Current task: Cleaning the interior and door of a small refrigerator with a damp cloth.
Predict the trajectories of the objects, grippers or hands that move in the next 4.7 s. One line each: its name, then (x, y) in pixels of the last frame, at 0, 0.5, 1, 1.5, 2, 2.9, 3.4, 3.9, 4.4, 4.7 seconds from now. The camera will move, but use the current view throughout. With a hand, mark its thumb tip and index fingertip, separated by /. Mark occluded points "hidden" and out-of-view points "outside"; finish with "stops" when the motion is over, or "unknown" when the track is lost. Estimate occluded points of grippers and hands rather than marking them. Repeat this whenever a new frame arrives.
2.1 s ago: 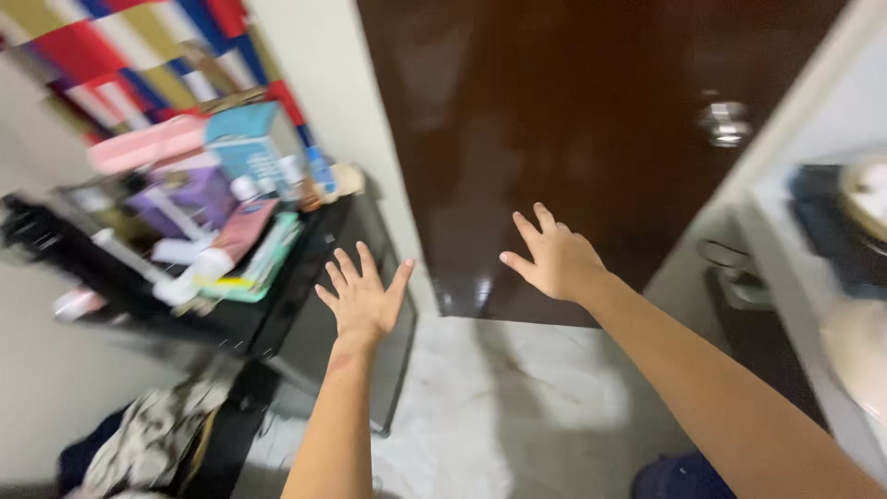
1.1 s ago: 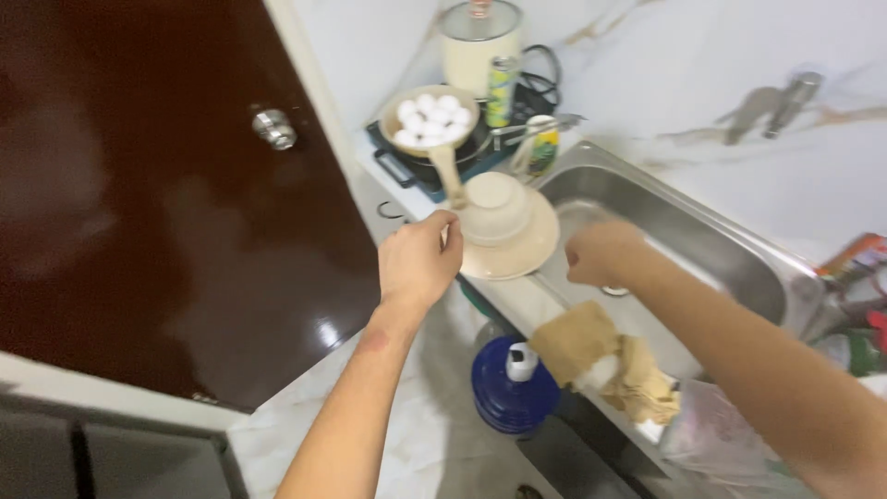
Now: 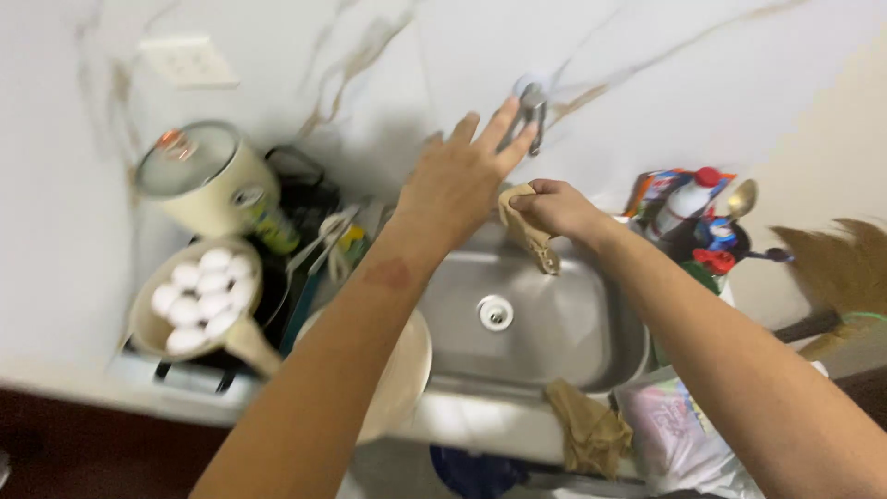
tan cleaning cloth: (528, 229) (520, 215) (518, 225) (526, 232) (521, 226) (548, 215) (541, 237) (524, 210) (540, 217) (527, 228)
left hand: (489, 181)/(530, 127) (516, 138)/(544, 99) (534, 143)/(568, 108) (555, 145)/(572, 104) (532, 199)/(523, 187) (532, 197)/(525, 193) (547, 202)/(530, 198) (525, 165)/(510, 161) (516, 194)/(507, 183) (508, 175)/(506, 185)
right hand: (514, 199)/(512, 201) (518, 176)/(513, 179) (508, 168)/(502, 159) (520, 175)/(519, 181) (529, 173)/(518, 179) (553, 173)/(541, 169) (546, 185)/(548, 161) (551, 172)/(552, 178) (552, 163)/(546, 173) (540, 161)/(537, 168)

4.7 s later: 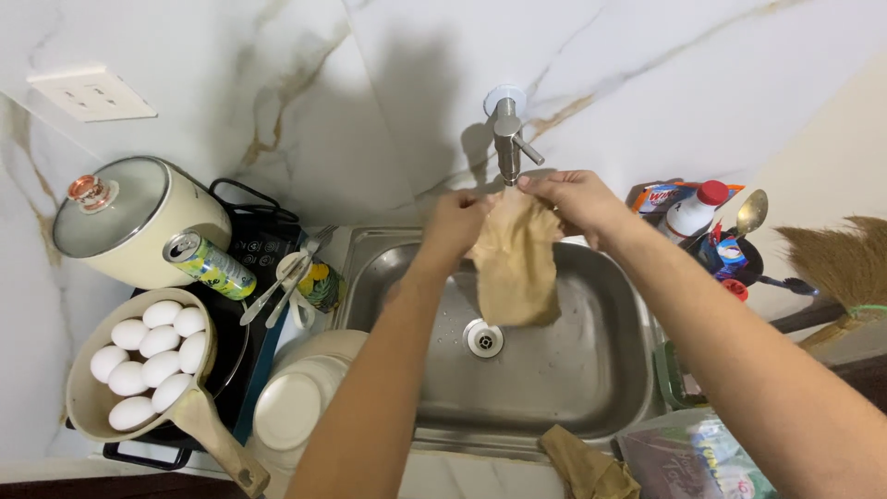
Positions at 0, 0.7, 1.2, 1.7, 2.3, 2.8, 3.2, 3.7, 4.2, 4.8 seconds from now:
tan cleaning cloth: (516, 256) (519, 265) (552, 221) (509, 224) (506, 242) hidden hidden hidden hidden hidden
chrome faucet lever: (525, 147) (525, 147) (525, 147) (525, 147) (525, 147) (458, 161) (430, 186) (417, 195) (417, 196) (429, 196)
left hand: (490, 199)/(489, 208) (530, 245)/(504, 216) (488, 248)/(492, 236) (495, 205)/(491, 193) (503, 212)/(483, 173) (529, 179)/(469, 130) (500, 180)/(456, 164) (494, 180)/(452, 159) (493, 179)/(447, 149) (501, 180)/(453, 151)
right hand: (523, 184)/(520, 190) (539, 199)/(527, 203) (616, 179)/(597, 179) (527, 230)/(510, 231) (516, 180)/(478, 220) (457, 207)/(437, 223) (473, 181)/(442, 191) (456, 179)/(425, 195) (447, 197)/(429, 211) (438, 197)/(423, 211)

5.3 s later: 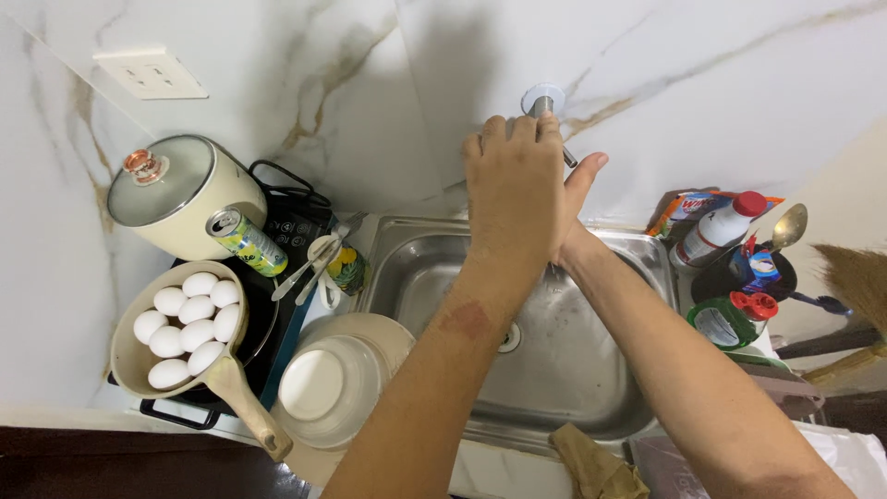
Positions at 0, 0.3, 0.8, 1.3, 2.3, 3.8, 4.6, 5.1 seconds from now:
tan cleaning cloth: hidden hidden hidden hidden (535, 249) (558, 269) (518, 267) hidden
chrome faucet lever: (570, 157) (571, 160) (575, 161) (580, 167) (579, 163) (559, 132) stops
left hand: (601, 162)/(544, 122) (606, 165)/(543, 123) (611, 169)/(544, 125) (612, 171)/(551, 127) (585, 186)/(566, 131) (522, 258)/(525, 237) (512, 274)/(498, 276) (515, 256)/(525, 229)
right hand: (504, 178)/(485, 188) (510, 175)/(489, 186) (521, 162)/(498, 163) (512, 179)/(494, 182) (511, 201)/(505, 221) (542, 267)/(518, 234) (519, 271)/(528, 258) (511, 289)/(526, 279)

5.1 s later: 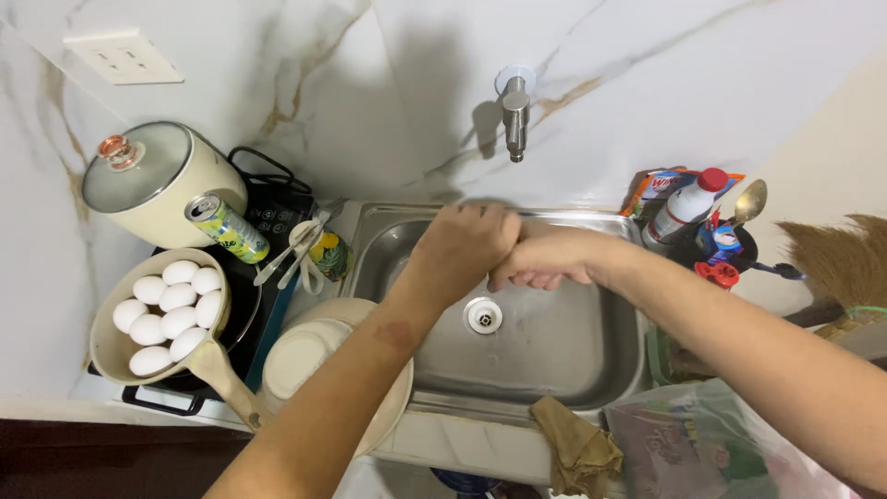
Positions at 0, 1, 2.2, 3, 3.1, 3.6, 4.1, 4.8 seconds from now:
left hand: (499, 250)/(508, 222) (512, 303)/(508, 298) outside outside outside outside outside outside
right hand: (497, 283)/(514, 273) (518, 261)/(524, 247) outside outside outside outside outside outside

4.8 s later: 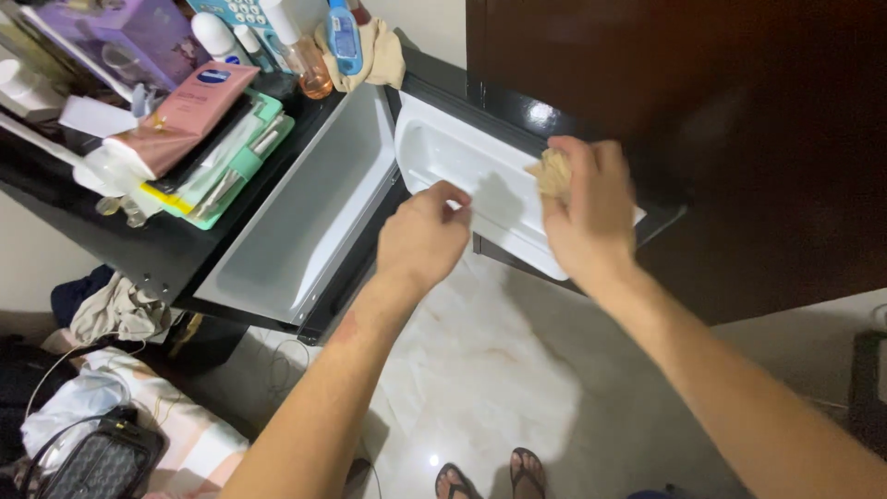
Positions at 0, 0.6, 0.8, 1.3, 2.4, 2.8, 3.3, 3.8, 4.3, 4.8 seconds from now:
tan cleaning cloth: (553, 175) (510, 201) (511, 218) (498, 226) (510, 231) (515, 224) (537, 217) (517, 246) (531, 247) (542, 225)
upper mini fridge door with white liner: (516, 183) (537, 182) stops
left hand: (463, 212)/(461, 204) (496, 201)/(497, 198) (501, 209)/(499, 208) (415, 172)/(418, 172) (470, 190)/(468, 196) (476, 176)/(488, 162) (515, 223)/(526, 225) (508, 238)/(520, 192) (500, 227)/(502, 207) (517, 210)/(524, 189)
right hand: (541, 194)/(551, 147) (511, 188)/(502, 175) (522, 199)/(497, 199) (596, 242)/(581, 240) (557, 215)/(545, 216) (544, 233)/(532, 200) (550, 235)/(562, 157) (561, 233)/(572, 203) (581, 241)/(580, 230) (585, 225)/(588, 208)

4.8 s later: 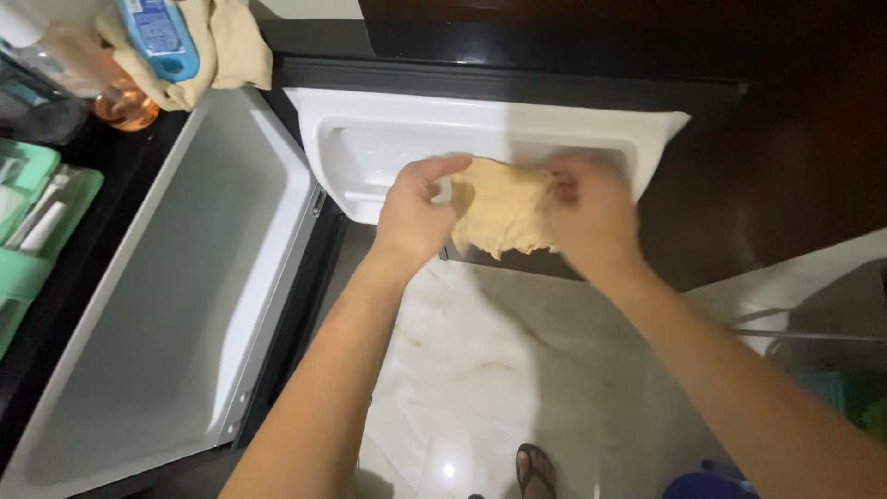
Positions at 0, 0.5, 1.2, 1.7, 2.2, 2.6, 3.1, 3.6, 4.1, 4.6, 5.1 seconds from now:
tan cleaning cloth: (502, 207) (482, 224) (424, 222) (538, 225) (437, 210) (521, 216) (427, 205) (528, 209) (435, 203) (523, 206) (421, 197)
left hand: (462, 196)/(465, 165) (368, 215)/(379, 195) (376, 210)/(382, 204) (370, 214)/(379, 209) (370, 214)/(377, 206) (366, 216)/(378, 209) (372, 213)/(376, 202) (363, 220)/(362, 180) (380, 243)/(364, 185) (368, 256)/(363, 180) (379, 248)/(368, 178)
right hand: (557, 192)/(555, 169) (508, 224)/(513, 208) (445, 224)/(440, 202) (527, 266)/(515, 232) (382, 236)/(388, 216) (493, 245)/(476, 209) (383, 239)/(388, 214) (486, 253)/(504, 219) (401, 250)/(406, 210) (467, 244)/(502, 205) (403, 250)/(415, 231)

